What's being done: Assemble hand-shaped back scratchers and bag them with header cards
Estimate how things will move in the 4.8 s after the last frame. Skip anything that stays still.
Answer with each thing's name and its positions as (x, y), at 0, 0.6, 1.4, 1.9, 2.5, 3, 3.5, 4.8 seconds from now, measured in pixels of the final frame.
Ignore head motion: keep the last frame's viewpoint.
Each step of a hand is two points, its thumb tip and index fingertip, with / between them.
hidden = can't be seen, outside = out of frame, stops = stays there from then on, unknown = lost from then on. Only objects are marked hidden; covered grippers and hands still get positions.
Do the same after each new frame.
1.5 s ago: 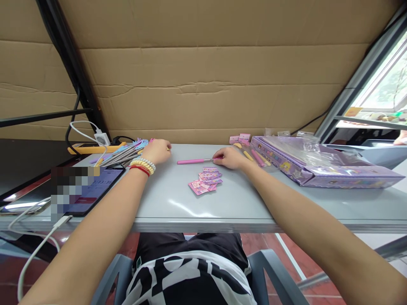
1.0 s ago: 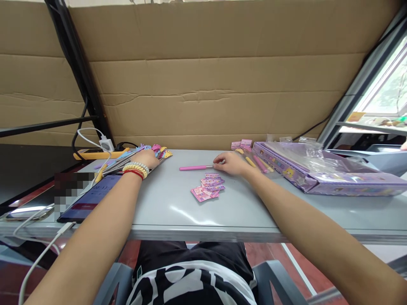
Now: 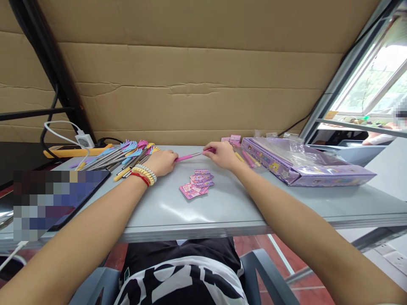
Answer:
pink hand-shaped back scratcher: (194, 155) (194, 151) (221, 137) (213, 156) (210, 161) (200, 157) (194, 158) (193, 164)
stack of pink header cards: (196, 185) (196, 185) (196, 185) (199, 183) (192, 173) (184, 172) stops
left hand: (175, 161)/(175, 161) (175, 153)/(172, 157) (200, 173)/(202, 168) (206, 198)/(207, 173) (199, 178)/(200, 171) (186, 158)/(183, 147) (175, 155)/(173, 157) (159, 259)/(154, 274)
right hand: (204, 152)/(203, 153) (203, 150)/(209, 150) (212, 135)/(214, 144) (206, 160)/(212, 163) (208, 165)/(207, 163) (199, 159)/(198, 160) (201, 160)/(201, 163) (209, 252)/(217, 267)

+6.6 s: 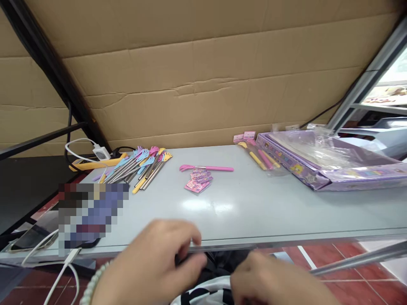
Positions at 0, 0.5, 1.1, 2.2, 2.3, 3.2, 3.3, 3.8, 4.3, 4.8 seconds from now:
pink hand-shaped back scratcher: (207, 169) (206, 168) (207, 164) (191, 151) (192, 152) (189, 157) (192, 154) (198, 143) (193, 147) (215, 129)
clear plastic bag: hidden hidden hidden (277, 148) (279, 149) (224, 152) (221, 152) (207, 157) (199, 159) (193, 151)
left hand: (202, 256)/(198, 258) (195, 164)/(196, 158) (196, 157)/(194, 164) (179, 140)/(178, 143) (179, 141)/(177, 142) (180, 136)/(177, 141) (182, 135)/(180, 141) (193, 140)/(195, 152) (199, 149)/(194, 150) (195, 150)/(191, 145)

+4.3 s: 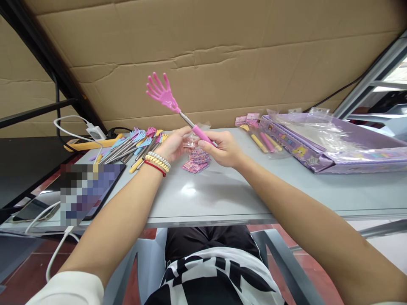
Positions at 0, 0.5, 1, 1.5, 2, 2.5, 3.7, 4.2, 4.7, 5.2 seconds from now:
pink hand-shaped back scratcher: (191, 125) (215, 104) (218, 113) (232, 112) (231, 122) (239, 118) (224, 122) (233, 121) (240, 121) (247, 120)
clear plastic bag: (197, 138) (191, 130) (201, 144) (198, 150) (204, 152) (210, 155) (205, 172) (193, 176) (187, 178) (186, 180)
left hand: (197, 128)/(192, 130) (193, 129)/(189, 123) (200, 147)/(203, 134) (202, 143)/(205, 135) (208, 149)/(211, 144) (213, 145)/(208, 157) (207, 137)/(200, 146) (204, 146)/(200, 151) (201, 147)/(199, 152) (202, 150)/(200, 154)
right hand: (199, 143)/(199, 148) (212, 124)/(214, 134) (218, 129)/(228, 138) (219, 119)/(225, 131) (212, 128)/(223, 135) (215, 132)/(231, 134) (211, 119)/(217, 144) (221, 115)/(217, 138) unknown

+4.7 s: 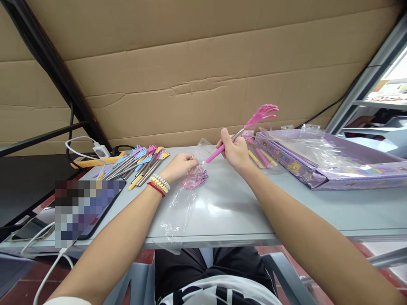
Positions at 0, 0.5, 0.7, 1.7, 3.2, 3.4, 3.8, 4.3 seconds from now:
pink hand-shaped back scratcher: (232, 140) (238, 139) (236, 141) (222, 144) (213, 151) (216, 150) (212, 153) (206, 152)
clear plastic bag: (184, 195) (183, 197) (184, 198) (181, 151) (145, 132) (147, 131) (158, 129) (168, 131)
left hand: (197, 164)/(195, 168) (199, 166)/(197, 171) (199, 166)/(197, 171) (174, 139)/(171, 141) (179, 139)/(175, 142) (180, 140)/(177, 142) (191, 146)/(188, 147) (198, 148)/(197, 149)

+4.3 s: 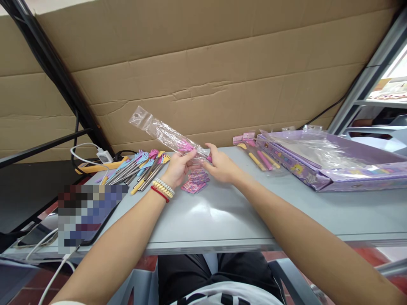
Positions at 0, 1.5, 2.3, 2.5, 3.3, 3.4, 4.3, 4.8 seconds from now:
pink hand-shaped back scratcher: (207, 156) (183, 149) (188, 149) (189, 150) (191, 152) (190, 152) (182, 150) (184, 147)
clear plastic bag: (169, 136) (176, 141) (187, 144) (188, 145) (190, 148) (189, 148) (180, 145) (181, 140)
left hand: (199, 151)/(198, 153) (197, 152)/(197, 156) (203, 159)/(199, 165) (203, 160)/(200, 166) (205, 161)/(200, 164) (204, 160)/(199, 162) (194, 158)/(190, 154) (198, 158)/(194, 155)
right hand: (202, 161)/(204, 145) (200, 172)/(198, 154) (198, 177)/(196, 148) (198, 175)/(196, 150) (201, 175)/(192, 161) (201, 175)/(192, 161) (200, 182)/(192, 171) (199, 164)/(204, 169)

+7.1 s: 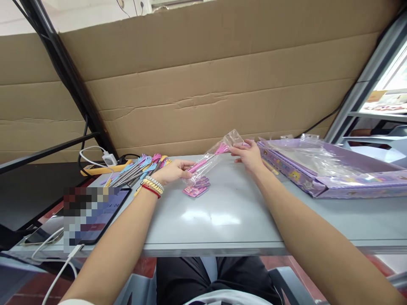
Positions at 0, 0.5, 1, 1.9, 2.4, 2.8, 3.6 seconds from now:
pink hand-shaped back scratcher: (207, 160) (206, 158) (202, 158) (209, 146) (190, 152) (195, 152) (211, 151)
clear plastic bag: (214, 156) (214, 153) (210, 155) (215, 137) (189, 144) (194, 145) (209, 146)
left hand: (195, 178)/(203, 169) (189, 171)/(194, 166) (189, 169)/(191, 165) (204, 166)/(201, 160) (208, 172)/(200, 165) (208, 173)/(202, 166) (207, 169)/(206, 168)
right hand: (228, 148)/(240, 139) (248, 131)/(242, 143) (239, 136)/(238, 143) (197, 173)/(202, 176) (204, 167)/(207, 166) (204, 174)/(208, 177) (217, 167)/(226, 169)

